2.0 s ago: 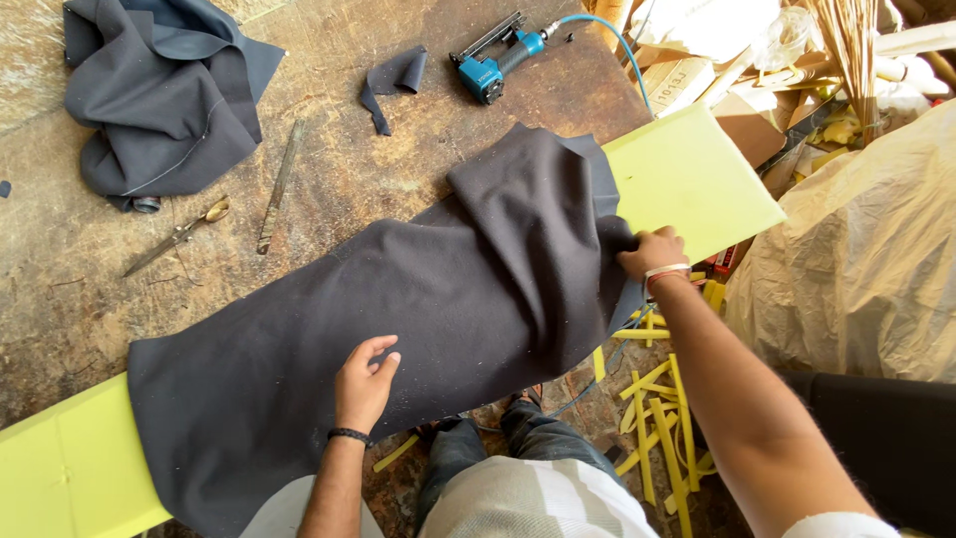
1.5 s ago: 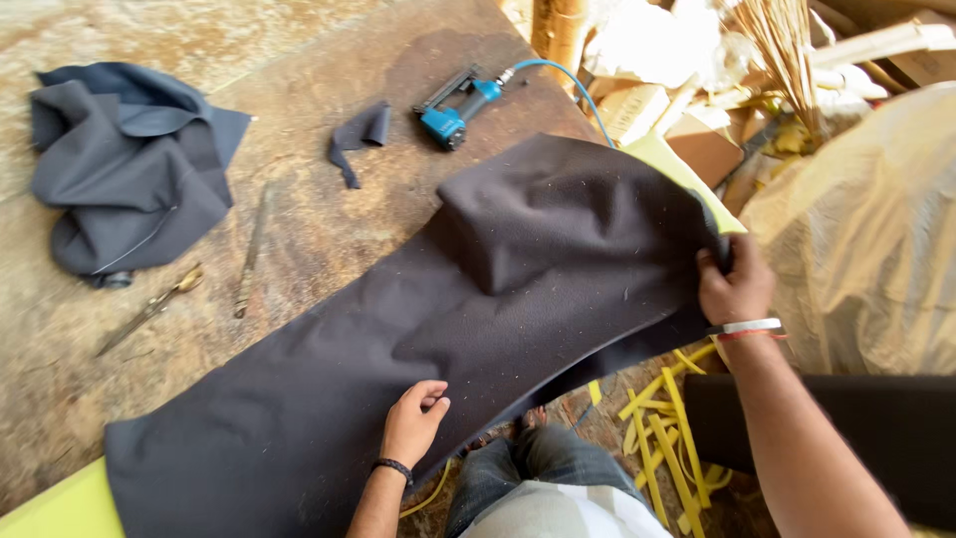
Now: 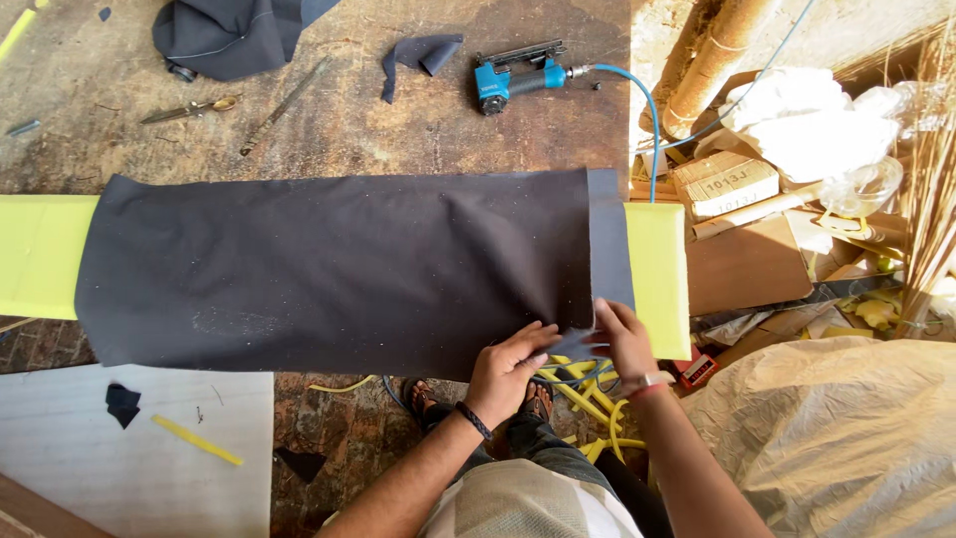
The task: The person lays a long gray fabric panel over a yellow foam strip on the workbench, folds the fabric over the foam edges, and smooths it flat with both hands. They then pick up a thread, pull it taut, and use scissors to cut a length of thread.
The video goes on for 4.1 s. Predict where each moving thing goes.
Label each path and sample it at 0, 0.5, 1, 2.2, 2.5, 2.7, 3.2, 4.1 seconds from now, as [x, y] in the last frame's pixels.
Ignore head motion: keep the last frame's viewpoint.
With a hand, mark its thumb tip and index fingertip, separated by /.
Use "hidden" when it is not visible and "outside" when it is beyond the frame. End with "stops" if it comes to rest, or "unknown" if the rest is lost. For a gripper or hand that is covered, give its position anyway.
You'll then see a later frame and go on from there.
long gray fabric panel: [351, 273] [357, 272] [362, 265] [363, 268] [361, 267] [363, 266] [372, 259] [261, 245]
left hand: [542, 355]/[553, 335] [576, 367]/[586, 345] [548, 371]/[554, 362] [502, 379]/[504, 371] [501, 378]/[504, 369] [501, 379]/[504, 370] [481, 371]/[485, 360] [293, 344]/[301, 332]
right hand: [599, 303]/[591, 303] [603, 279]/[612, 254] [597, 237]/[622, 229] [602, 286]/[642, 257] [610, 309]/[639, 286] [613, 305]/[641, 284] [613, 310]/[640, 311] [218, 240]/[205, 214]

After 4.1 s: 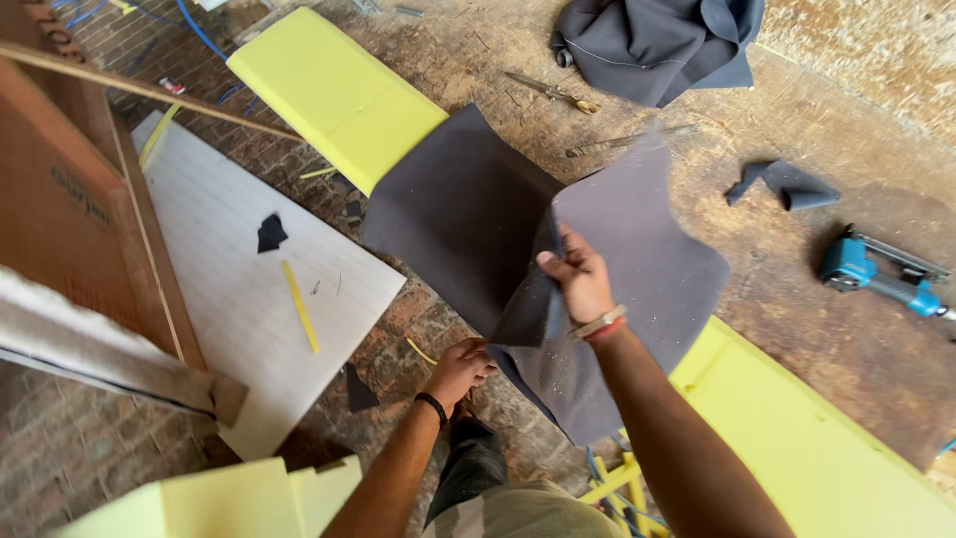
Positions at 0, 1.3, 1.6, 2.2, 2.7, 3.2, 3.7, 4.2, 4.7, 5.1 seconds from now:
long gray fabric panel: [545, 269] [512, 235] [503, 270] [495, 282] [669, 259] [644, 374] [664, 374] [630, 468] [688, 469] [639, 469]
long yellow foam-covered board: [545, 284] [545, 284] [545, 284] [545, 284] [545, 284] [545, 284] [545, 284] [489, 271] [504, 230] [532, 207]
left hand: [487, 354]/[495, 347] [504, 338]/[516, 307] [434, 267]/[437, 257] [410, 222]/[400, 226] [517, 137]/[524, 126] [576, 328]/[583, 309] [618, 456]/[647, 437] [531, 292]/[560, 242] [546, 263]/[555, 220] [549, 284]/[546, 283]
right hand: [545, 259]/[544, 225] [519, 280]/[540, 260] [557, 321]/[584, 314] [545, 348]/[586, 346] [805, 326]/[841, 316] [689, 457]/[723, 447] [663, 412]/[679, 412] [607, 491]/[607, 498] [636, 466]/[637, 469] [662, 512]/[686, 503]

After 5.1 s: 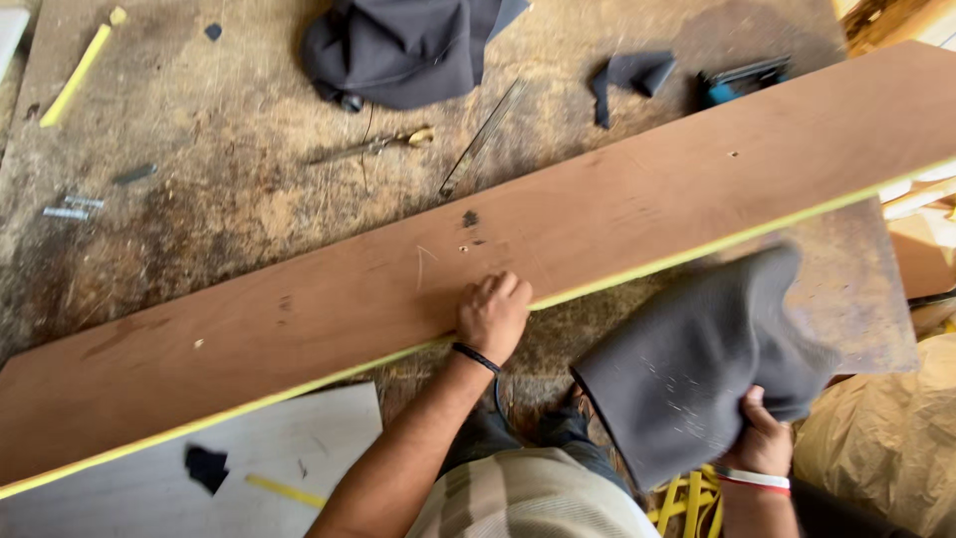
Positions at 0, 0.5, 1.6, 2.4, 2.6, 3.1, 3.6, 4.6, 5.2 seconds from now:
long gray fabric panel: [705, 366] [747, 373] [728, 435] [660, 409] [631, 399] [754, 402] [939, 475] [641, 291] [574, 262]
long yellow foam-covered board: [466, 262] [462, 272] [468, 323] [462, 249] [473, 304] [591, 343] [532, 259] [442, 285] [436, 299]
left hand: [523, 298]/[521, 300] [520, 305]/[522, 305] [520, 367]/[522, 367] [511, 233]/[463, 200] [515, 256]/[453, 232] [519, 284]/[468, 262] [396, 352]/[412, 290] [393, 338]/[426, 331] [391, 347]/[417, 352]
right hand: [753, 385]/[756, 360] [806, 391]/[809, 364] [795, 414]/[783, 393] [704, 414]/[713, 385] [657, 390]/[665, 366] [837, 387]/[836, 360] outside [653, 299]/[660, 281] [591, 270]/[591, 246]

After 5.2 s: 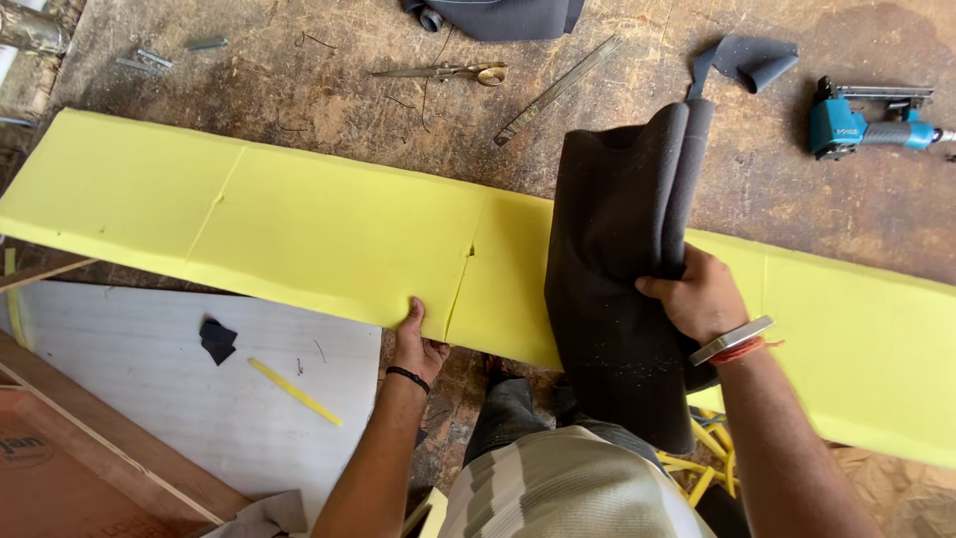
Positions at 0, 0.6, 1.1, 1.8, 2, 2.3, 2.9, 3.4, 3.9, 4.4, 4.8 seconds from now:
long gray fabric panel: [627, 269] [600, 269] [643, 281] [610, 289] [630, 295] [627, 297] [628, 298] [597, 295] [600, 295] [598, 303] [609, 283]
long yellow foam-covered board: [471, 262] [496, 266] stops
left hand: [414, 297]/[437, 309] [556, 304]/[541, 260] [597, 296]/[580, 248] [476, 289]/[461, 300] [481, 292]/[465, 301] [484, 305]/[472, 313] [499, 331]/[485, 326] [483, 326]/[468, 327] [483, 336]/[465, 337] [475, 344]/[473, 338] [503, 299]/[504, 291]
right hand: [643, 284]/[651, 257] [580, 268]/[594, 263] [618, 260]/[642, 258] [706, 336]/[728, 318] [738, 342]/[759, 320] [716, 363]/[737, 350] [747, 355]/[772, 343] [529, 195]/[487, 187] [524, 182]/[525, 172] [535, 178]/[525, 168] [527, 218]/[504, 198]

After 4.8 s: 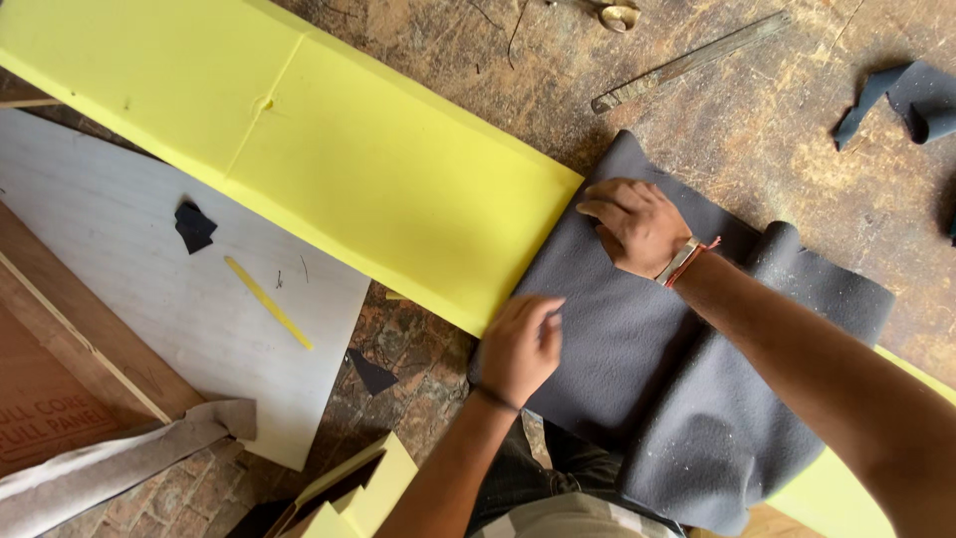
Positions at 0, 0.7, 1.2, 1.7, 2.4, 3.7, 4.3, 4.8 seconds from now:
long gray fabric panel: [687, 336] [686, 347] [686, 361] [693, 377] [691, 374] [679, 334] [680, 322] [682, 316]
left hand: [551, 311]/[554, 302] [489, 321]/[466, 317] [490, 316]/[476, 311] [499, 334]/[490, 329] [494, 339]/[487, 332] [599, 297]/[590, 253] [612, 276]/[597, 230] [605, 272]/[578, 219]
right hand: [604, 222]/[586, 191] [758, 419]/[813, 424] [752, 444]/[765, 448] [776, 458]/[797, 456] [768, 460]/[788, 463] [622, 175]/[619, 162] [644, 155]/[637, 142] [591, 240]/[569, 202]

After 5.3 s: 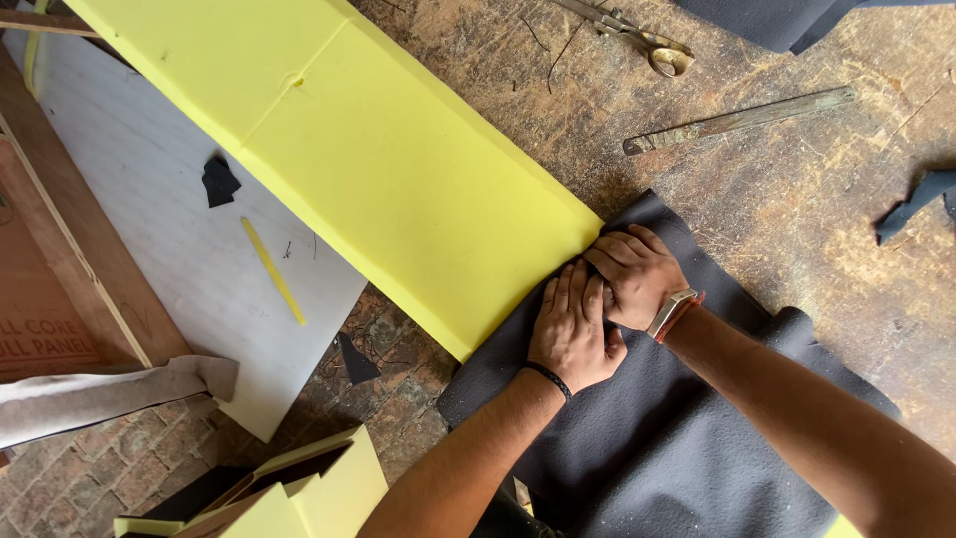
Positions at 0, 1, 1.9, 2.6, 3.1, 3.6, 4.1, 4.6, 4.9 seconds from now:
long gray fabric panel: [672, 403] [659, 396] [657, 400] [663, 407] [658, 412] [666, 424] [677, 433] [699, 497] [706, 471]
left hand: [613, 327]/[594, 270] [552, 367]/[527, 323] [478, 356]/[466, 358] [477, 375]/[482, 364] [476, 380]/[482, 371] [441, 405]/[450, 399] [462, 351]/[469, 346] [567, 436]/[577, 427] [610, 474]/[622, 447]
right hand: [597, 279]/[587, 250] [553, 323]/[524, 304] [508, 383]/[476, 357] [499, 389]/[484, 361] [572, 281]/[573, 270] [606, 253]/[621, 265] [567, 408]/[601, 380] outside outside

